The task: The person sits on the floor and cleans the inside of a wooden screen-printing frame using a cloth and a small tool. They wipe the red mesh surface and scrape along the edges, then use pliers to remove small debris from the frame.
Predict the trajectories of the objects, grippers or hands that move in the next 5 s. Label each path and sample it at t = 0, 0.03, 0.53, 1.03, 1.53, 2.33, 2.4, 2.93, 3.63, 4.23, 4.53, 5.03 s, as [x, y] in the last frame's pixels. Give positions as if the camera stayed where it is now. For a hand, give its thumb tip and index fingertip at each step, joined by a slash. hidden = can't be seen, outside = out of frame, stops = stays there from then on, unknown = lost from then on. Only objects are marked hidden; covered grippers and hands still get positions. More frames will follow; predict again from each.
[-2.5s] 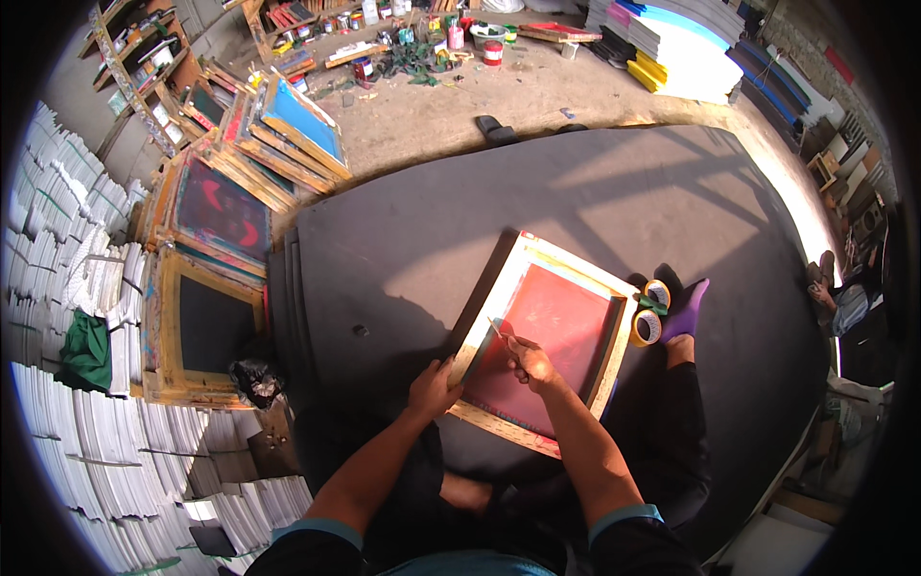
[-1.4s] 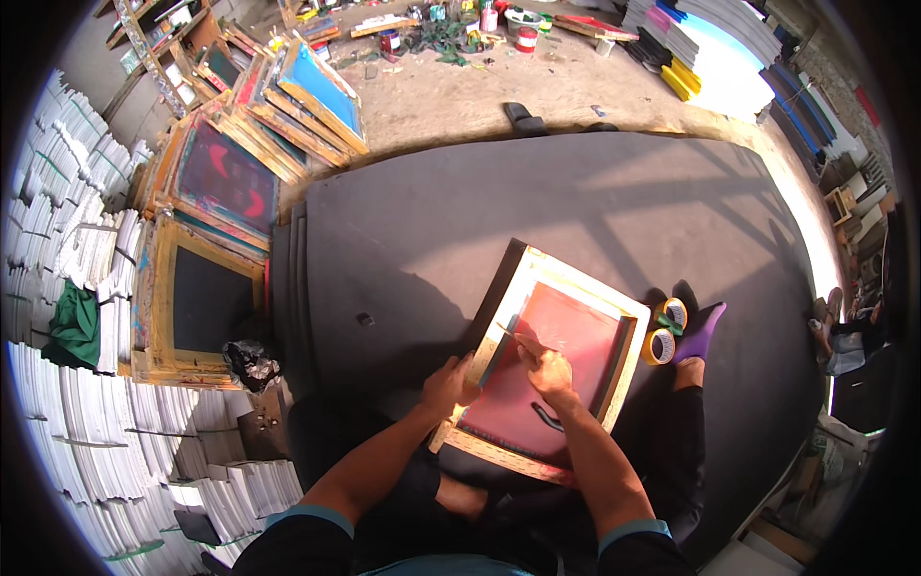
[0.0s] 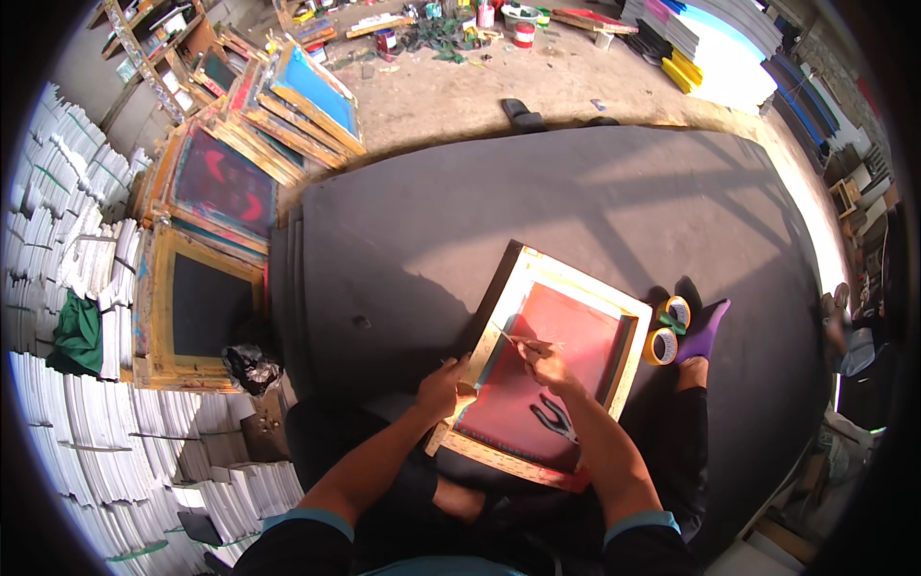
small thin scraping tool: [512, 340] [512, 339] [522, 330] [523, 319] [523, 321] [523, 318] [523, 317] [520, 319] [518, 316] [519, 315] [533, 302] [529, 303]
right hand: [520, 347]/[512, 343] [520, 345]/[512, 340] [528, 335]/[524, 326] [527, 327]/[526, 320] [529, 329]/[526, 319] [536, 331]/[532, 319] [535, 332]/[532, 321] [529, 326]/[521, 317] [529, 320]/[522, 312] [529, 315]/[523, 315] [542, 314]/[542, 308] [536, 312]/[539, 306]

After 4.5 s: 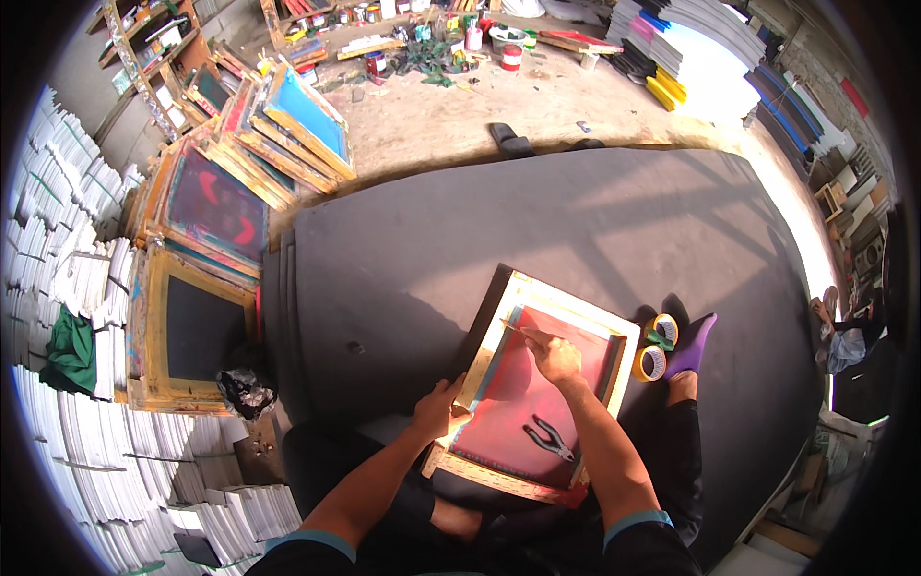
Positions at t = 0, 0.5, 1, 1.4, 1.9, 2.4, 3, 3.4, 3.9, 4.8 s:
right hand: [529, 342]/[529, 336] [522, 340]/[525, 334] [521, 345]/[523, 345] [524, 344]/[517, 330] [523, 347]/[518, 331] [515, 345]/[513, 333] [521, 338]/[513, 332] [525, 332]/[534, 335] [522, 334]/[529, 336] [520, 329]/[518, 319]

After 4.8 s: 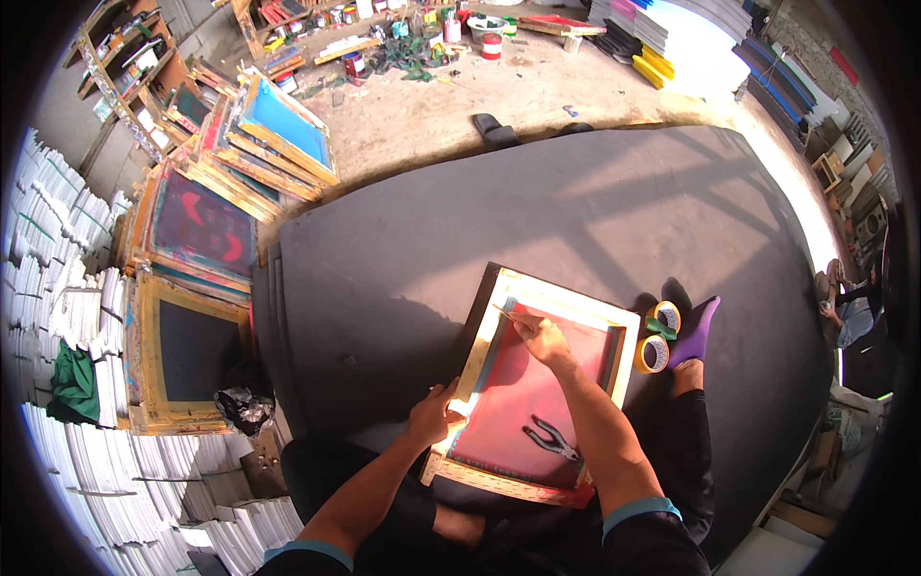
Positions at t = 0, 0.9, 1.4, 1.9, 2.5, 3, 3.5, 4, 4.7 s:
right hand: [513, 326]/[510, 316] [515, 321]/[515, 327] [523, 335]/[523, 325] [519, 335]/[523, 329] [518, 335]/[513, 323] [522, 327]/[520, 321] [527, 319]/[534, 313] [518, 311]/[517, 303] [524, 311]/[525, 305]

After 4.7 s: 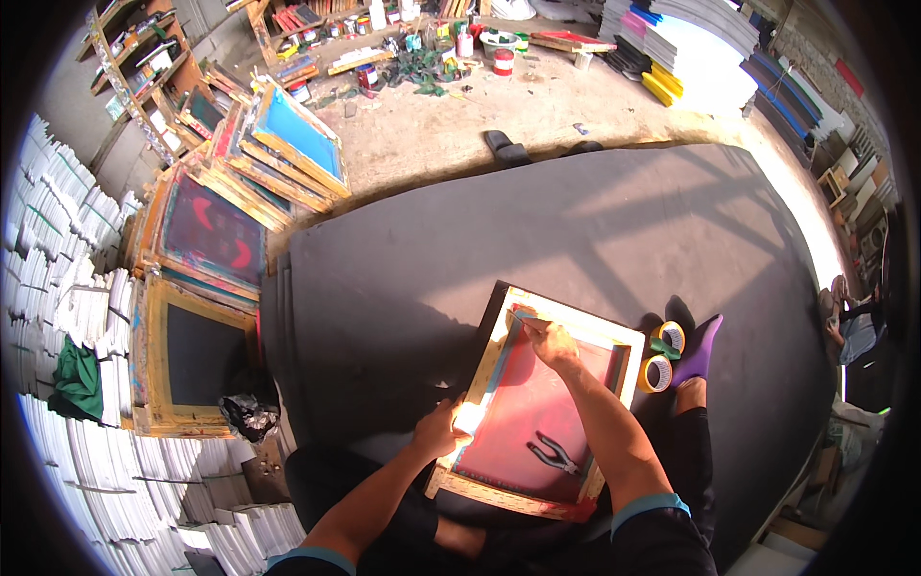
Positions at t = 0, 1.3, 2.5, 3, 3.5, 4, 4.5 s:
right hand: [532, 328]/[533, 322] [527, 326]/[520, 313] [533, 324]/[528, 319] [534, 328]/[531, 312] [526, 328]/[530, 321] [527, 327]/[521, 315] [533, 317]/[524, 305]

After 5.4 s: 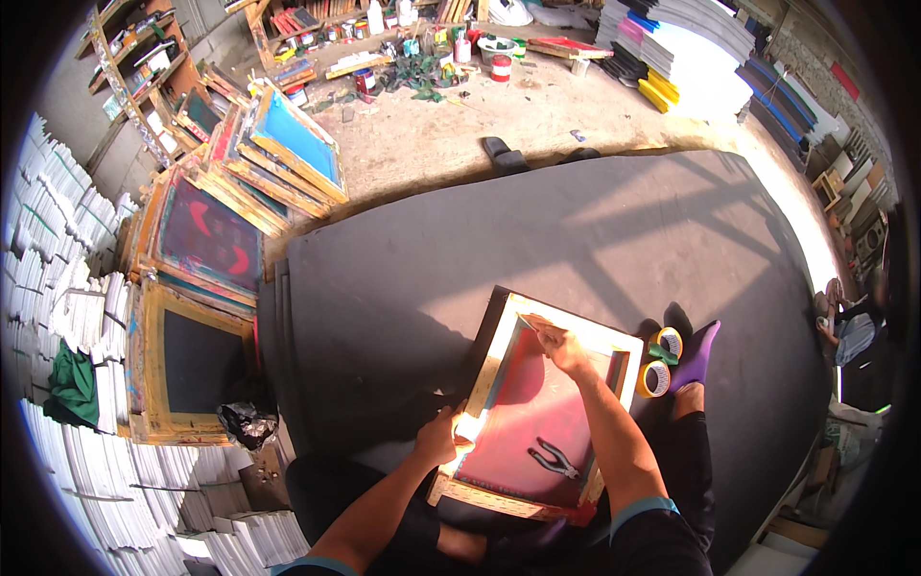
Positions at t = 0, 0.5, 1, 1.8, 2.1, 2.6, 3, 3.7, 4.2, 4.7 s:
small thin scraping tool: [532, 327] [527, 338] [520, 336] [524, 343] [525, 338] [525, 338] [523, 338] [520, 339] [537, 338] [527, 337]
right hand: [534, 333]/[529, 322] [531, 346]/[527, 334] [526, 348]/[520, 334] [528, 357]/[520, 339] [532, 346]/[526, 333] [532, 345]/[529, 338] [529, 348]/[525, 339] [526, 347]/[522, 334] [543, 344]/[536, 336] [536, 336]/[531, 339]

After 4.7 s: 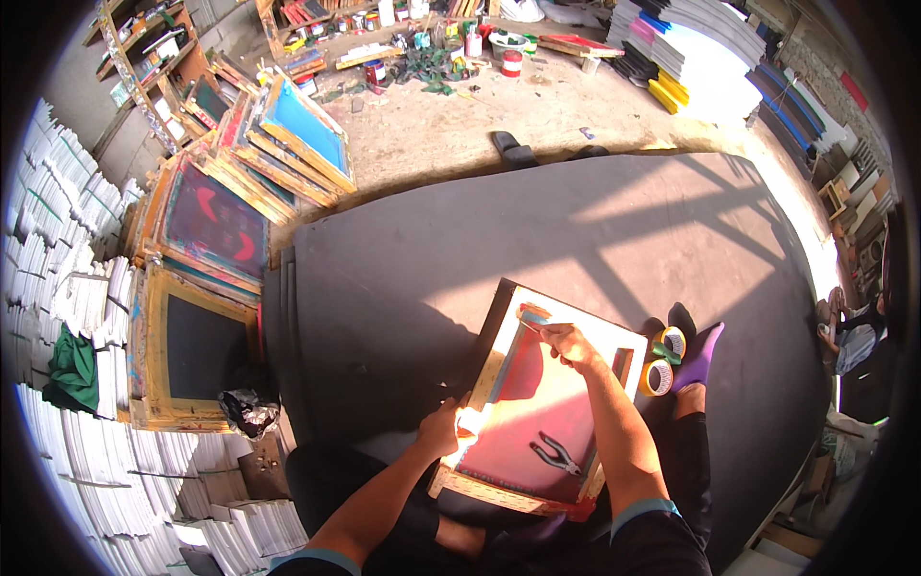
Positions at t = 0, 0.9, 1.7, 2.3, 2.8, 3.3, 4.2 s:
small thin scraping tool: [534, 331] [530, 316] [526, 319] [531, 319] [536, 317] [537, 320] [529, 309]
left hand: [475, 437]/[467, 391] [469, 433]/[461, 393] [467, 438]/[447, 400] [467, 434]/[456, 397] stops
right hand: [543, 331]/[537, 333] [537, 331]/[545, 333] [533, 327]/[527, 316] [533, 325]/[532, 314] [542, 315]/[535, 313] [540, 315]/[530, 322] [534, 314]/[539, 317]

